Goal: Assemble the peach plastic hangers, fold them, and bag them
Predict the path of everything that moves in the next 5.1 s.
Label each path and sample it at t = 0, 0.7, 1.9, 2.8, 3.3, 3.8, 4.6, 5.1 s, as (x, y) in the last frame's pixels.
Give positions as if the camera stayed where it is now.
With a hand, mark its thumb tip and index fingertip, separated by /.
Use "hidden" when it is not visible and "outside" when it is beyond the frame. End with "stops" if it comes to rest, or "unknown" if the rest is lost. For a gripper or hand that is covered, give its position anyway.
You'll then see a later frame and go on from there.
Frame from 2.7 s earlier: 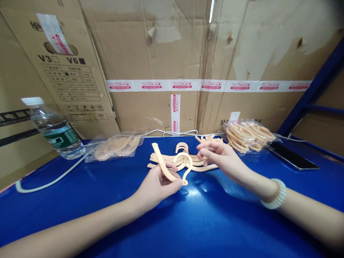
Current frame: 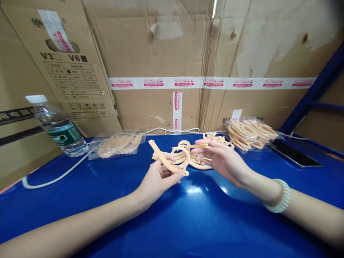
peach plastic hanger: (174, 166) (176, 169) (183, 173) (189, 171) (189, 166) (183, 158) (181, 146) (181, 146)
curved peach hanger arm: (198, 146) (200, 153) (201, 158) (207, 178) (204, 175) (200, 165) (196, 152) (196, 152)
peach plastic hanger: (191, 163) (191, 163) (191, 163) (191, 163) (191, 163) (183, 153) (181, 143) (181, 143)
stack of peach hangers: (184, 154) (184, 154) (184, 154) (184, 154) (184, 154) (183, 147) (181, 139) (181, 139)
left hand: (187, 174)/(174, 162) (192, 180)/(179, 173) (188, 179)/(186, 179) (157, 170)/(156, 174) (167, 171)/(174, 163) (175, 162)/(173, 149) (173, 149)/(173, 140) (174, 149)/(174, 141)
right hand: (205, 146)/(198, 142) (192, 171)/(205, 162) (188, 183)/(189, 175) (224, 172)/(223, 175) (213, 174)/(210, 165) (190, 165)/(189, 150) (210, 135)/(204, 134) (186, 153)/(187, 135)

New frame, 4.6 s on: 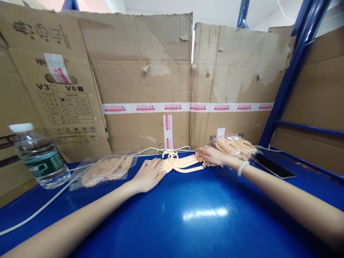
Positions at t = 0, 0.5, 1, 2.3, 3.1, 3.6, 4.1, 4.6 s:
small hooked peach hanger extension: hidden hidden hidden hidden hidden hidden (207, 146) (207, 153)
left hand: (165, 170)/(165, 160) (166, 170)/(166, 161) (160, 177)/(163, 165) (152, 186)/(159, 179) (152, 186)/(159, 173) (152, 187)/(158, 177) (153, 187)/(159, 175) (153, 186)/(160, 179)
right hand: (200, 153)/(194, 152) (178, 174)/(178, 154) (203, 156)/(200, 158) (206, 170)/(202, 170) (206, 171)/(202, 164) (206, 170)/(200, 162) (212, 157)/(206, 150) (215, 157)/(210, 154)

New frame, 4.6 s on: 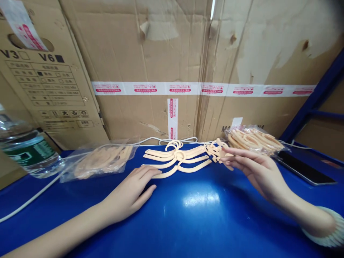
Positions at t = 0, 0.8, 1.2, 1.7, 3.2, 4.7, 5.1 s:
peach plastic hanger: (177, 167) (178, 166) (172, 165) (172, 165) (175, 173) (177, 192) (176, 184)
curved peach hanger arm: (195, 169) (197, 179) (192, 169) (193, 171) (196, 174) (200, 191) (199, 188)
small hooked peach hanger extension: (224, 149) (223, 168) (228, 164) (230, 157) (227, 161) (239, 182) (231, 187)
left hand: (153, 184)/(162, 177) (152, 179)/(164, 171) (152, 177)/(160, 175) (152, 178)/(160, 177) (153, 179)/(162, 176) (144, 200)/(153, 202) (139, 191)/(146, 192)
right hand: (235, 156)/(226, 150) (220, 172)/(231, 161) (223, 169)/(229, 140) (222, 163)/(223, 167) (219, 167)/(218, 171) (242, 181)/(234, 178) (230, 183)/(233, 182)

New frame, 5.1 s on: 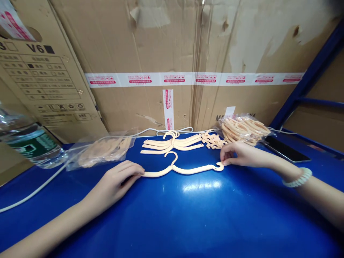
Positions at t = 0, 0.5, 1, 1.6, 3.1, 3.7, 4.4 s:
small hooked peach hanger extension: (220, 166) (220, 162) (220, 160) (220, 159) stops
left hand: (139, 173)/(146, 174) (138, 173)/(147, 171) (138, 175)/(147, 171) (138, 173)/(142, 170) (135, 170)/(139, 167) (137, 176)/(148, 172) (140, 183)/(151, 180)
right hand: (220, 164)/(223, 164) (221, 160)/(225, 162) (223, 158)/(225, 161) (230, 159)/(230, 159) (227, 151)/(231, 157) (219, 148)/(215, 150) (198, 154)/(198, 155)

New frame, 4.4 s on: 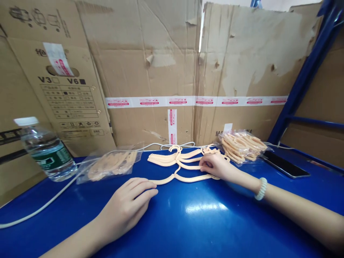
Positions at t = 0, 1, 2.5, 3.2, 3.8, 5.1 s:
peach plastic hanger: (178, 163) (177, 172) (173, 166) (173, 168) (175, 173) (180, 181)
small hooked peach hanger extension: hidden (237, 156) (223, 156) (215, 151) (223, 158) (223, 158)
left hand: (148, 195)/(158, 193) (154, 194)/(164, 187) (153, 190)/(163, 179) (154, 190)/(163, 179) (154, 196)/(157, 194) (154, 199)/(161, 189)
right hand: (201, 168)/(201, 169) (228, 153)/(224, 154) (230, 150)/(227, 154) (219, 163)/(220, 158) (217, 170)/(219, 171) (215, 170)/(224, 174)

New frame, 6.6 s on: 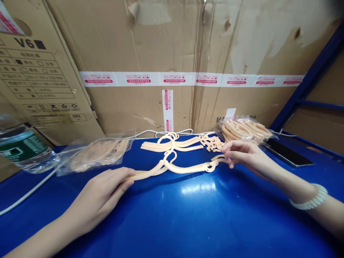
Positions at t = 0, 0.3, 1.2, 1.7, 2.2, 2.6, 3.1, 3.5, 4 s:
peach plastic hanger: (165, 163) (169, 173) (171, 171) stops
small hooked peach hanger extension: (216, 159) (216, 167) (220, 166) (222, 167) (223, 167) (222, 166) (223, 166) (223, 167) (220, 163)
left hand: (133, 181)/(139, 176) (137, 184)/(141, 183) (134, 179)/(136, 179) (133, 179)/(139, 177) stops
right hand: (224, 154)/(222, 153) (215, 171)/(211, 166) (215, 170)/(209, 162) (218, 171)/(213, 168) (217, 171)/(215, 168) (217, 171)/(214, 166) (217, 171)/(215, 167) (226, 164)/(226, 167) (223, 158)/(217, 158)

